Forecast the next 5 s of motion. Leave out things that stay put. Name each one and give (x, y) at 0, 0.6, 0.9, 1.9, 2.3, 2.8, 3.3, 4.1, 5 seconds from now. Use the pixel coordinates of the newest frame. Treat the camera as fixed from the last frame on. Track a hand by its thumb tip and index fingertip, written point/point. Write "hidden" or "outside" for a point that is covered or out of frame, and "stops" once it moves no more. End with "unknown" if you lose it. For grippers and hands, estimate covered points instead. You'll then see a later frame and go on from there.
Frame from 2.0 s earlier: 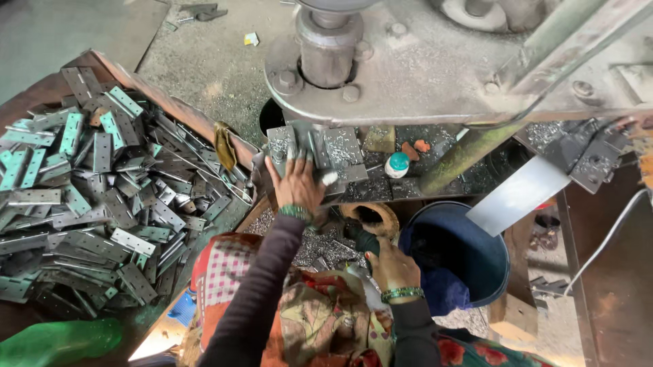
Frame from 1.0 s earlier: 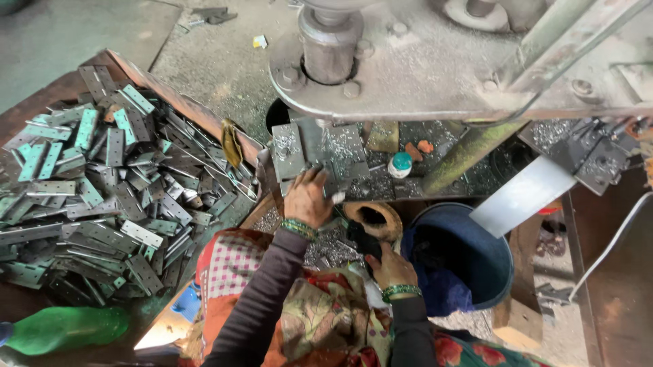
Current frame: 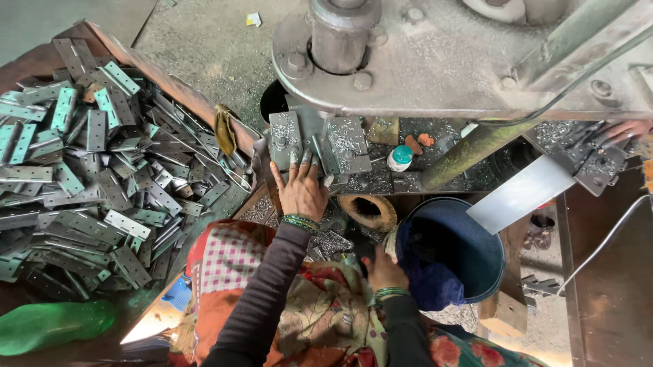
black-wrapped lever handle: (362, 248) (362, 247) (367, 238) (362, 246) (374, 228) (379, 230) (377, 231) stops
steel hinge with holes: (317, 156) (315, 144) (315, 139) (313, 122) stops
left hand: (318, 185)/(312, 160) (320, 169)/(313, 145) (315, 171)/(311, 150) (315, 170)/(313, 151) (207, 225)/(189, 209) (156, 266)/(117, 256) (141, 269)/(131, 258) (157, 241)/(124, 238) (187, 249)/(160, 237)
right hand: (366, 255)/(379, 246) (370, 256)/(382, 239) (368, 257)/(380, 241) (361, 255)/(375, 245) (379, 243)/(392, 232) (382, 244)/(396, 232) (380, 246)/(396, 235) (380, 249)/(394, 237) (378, 250)/(392, 240)

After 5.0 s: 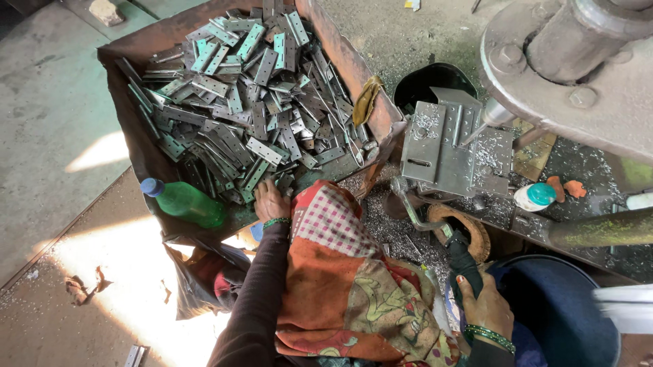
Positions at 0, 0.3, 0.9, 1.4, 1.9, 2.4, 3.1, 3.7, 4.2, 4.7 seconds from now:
black-wrapped lever handle: (463, 263) (463, 265) (462, 263) (458, 262) (454, 261) (453, 270) (450, 268) stops
steel hinge with holes: hidden hidden (282, 189) (353, 151) (438, 170) (446, 156) (452, 136) (451, 133) (453, 124) (450, 126)
left hand: (288, 194)/(273, 175) (284, 188)/(276, 174) (279, 177)/(271, 167) (354, 164)/(344, 147) (435, 198)/(435, 168) (446, 189)/(441, 162) (443, 175)/(442, 152) (433, 165)/(441, 142) (443, 147)/(452, 128) (436, 149)/(444, 131)
right hand: (461, 279)/(480, 276) (461, 280)/(479, 278) (460, 279)/(478, 277) (454, 277)/(474, 275) (450, 274)/(471, 270) (453, 281)/(470, 276) (446, 282)/(467, 276) stops

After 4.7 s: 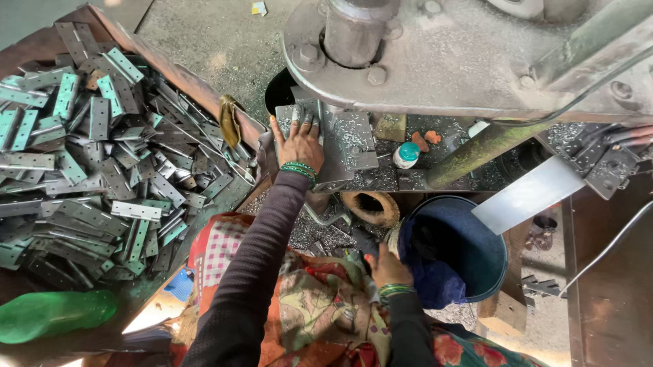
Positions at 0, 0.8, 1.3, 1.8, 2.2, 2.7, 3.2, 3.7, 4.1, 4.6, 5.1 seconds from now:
black-wrapped lever handle: (365, 243) (364, 241) (367, 227) (365, 223) (367, 229) (366, 242) (366, 242) (364, 241) (370, 228) (377, 229) (381, 228)
steel hinge with holes: (317, 118) (318, 117) (334, 164) (328, 150) (332, 160) (322, 148) (323, 138) (320, 125) (317, 120) (320, 114) (320, 114)
left hand: (314, 142)/(315, 123) (315, 143)/(316, 125) (322, 195)/(317, 174) (329, 164)/(318, 147) (324, 190)/(318, 170) (330, 169)/(318, 150) (328, 164)/(319, 142) (315, 154)/(314, 128) (315, 149)/(316, 133) (302, 187)/(299, 170) (154, 210)/(153, 188)
right hand: (369, 252)/(382, 241) (364, 255)/(379, 244) (371, 238)/(382, 226) (366, 239)/(381, 222) (369, 243)/(383, 231) (366, 255)/(382, 244) (369, 252)/(383, 239) (369, 254)/(383, 241) (375, 248)/(387, 236) (379, 244)/(394, 233) (385, 244)/(398, 233)

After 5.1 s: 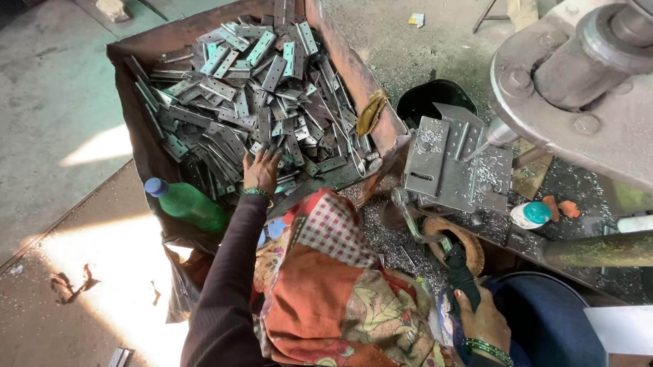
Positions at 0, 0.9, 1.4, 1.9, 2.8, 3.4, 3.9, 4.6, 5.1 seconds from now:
black-wrapped lever handle: (461, 275) (455, 276) (454, 277) (454, 274) (449, 271) (446, 282) (443, 282) stops
steel hinge with holes: hidden hidden hidden (253, 180) (443, 191) (446, 172) (447, 169) (449, 164) (454, 156)
left hand: (275, 163)/(283, 145) (262, 164)/(255, 156) (273, 185)/(252, 167) (262, 177)/(249, 167) (429, 185)/(432, 163) (443, 197)/(439, 168) (433, 198)/(438, 177) (433, 201)/(438, 180) (437, 188)/(444, 163)
right hand: (460, 293)/(477, 289) (453, 293)/(471, 291) (452, 293)/(469, 294) (450, 291)/(468, 292) (443, 286)/(464, 284) (444, 291)/(464, 288) (439, 292)/(458, 291) (437, 293)/(456, 289) (443, 293)/(464, 285)

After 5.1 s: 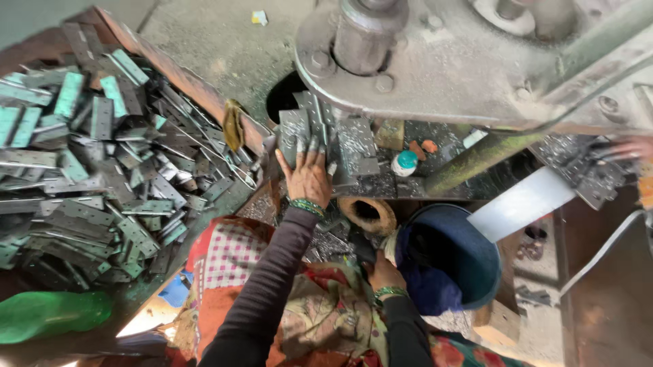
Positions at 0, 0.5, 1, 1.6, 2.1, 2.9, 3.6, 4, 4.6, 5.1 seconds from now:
steel hinge with holes: (324, 138) (321, 133) (319, 136) (319, 128) (323, 152) (331, 173) (322, 158) (323, 154) (322, 145) (319, 135)
left hand: (323, 171)/(319, 147) (317, 158)/(316, 139) (313, 166)/(314, 144) (314, 155)/(315, 135) (326, 189)/(314, 160) (328, 194)/(329, 172) (324, 183)/(316, 161) (320, 179)/(316, 158) (321, 173)/(315, 150) (317, 161)/(316, 141)

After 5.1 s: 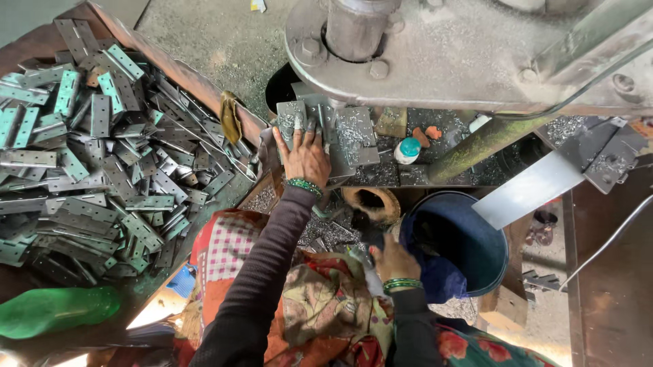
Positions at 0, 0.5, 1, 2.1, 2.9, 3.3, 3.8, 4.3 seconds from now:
black-wrapped lever handle: (370, 232) (371, 225) (379, 228) (381, 227) (375, 226) (375, 232) (374, 220) (378, 227)
steel hinge with holes: hidden hidden hidden hidden (168, 181) (315, 151) (332, 150) (327, 140)
left hand: (319, 150)/(317, 130) (318, 147)/(316, 126) (325, 152)/(325, 140) (162, 199)/(169, 183) (184, 188)/(181, 177) (304, 172)/(316, 159) (331, 176)/(325, 151) (327, 167)/(323, 144)

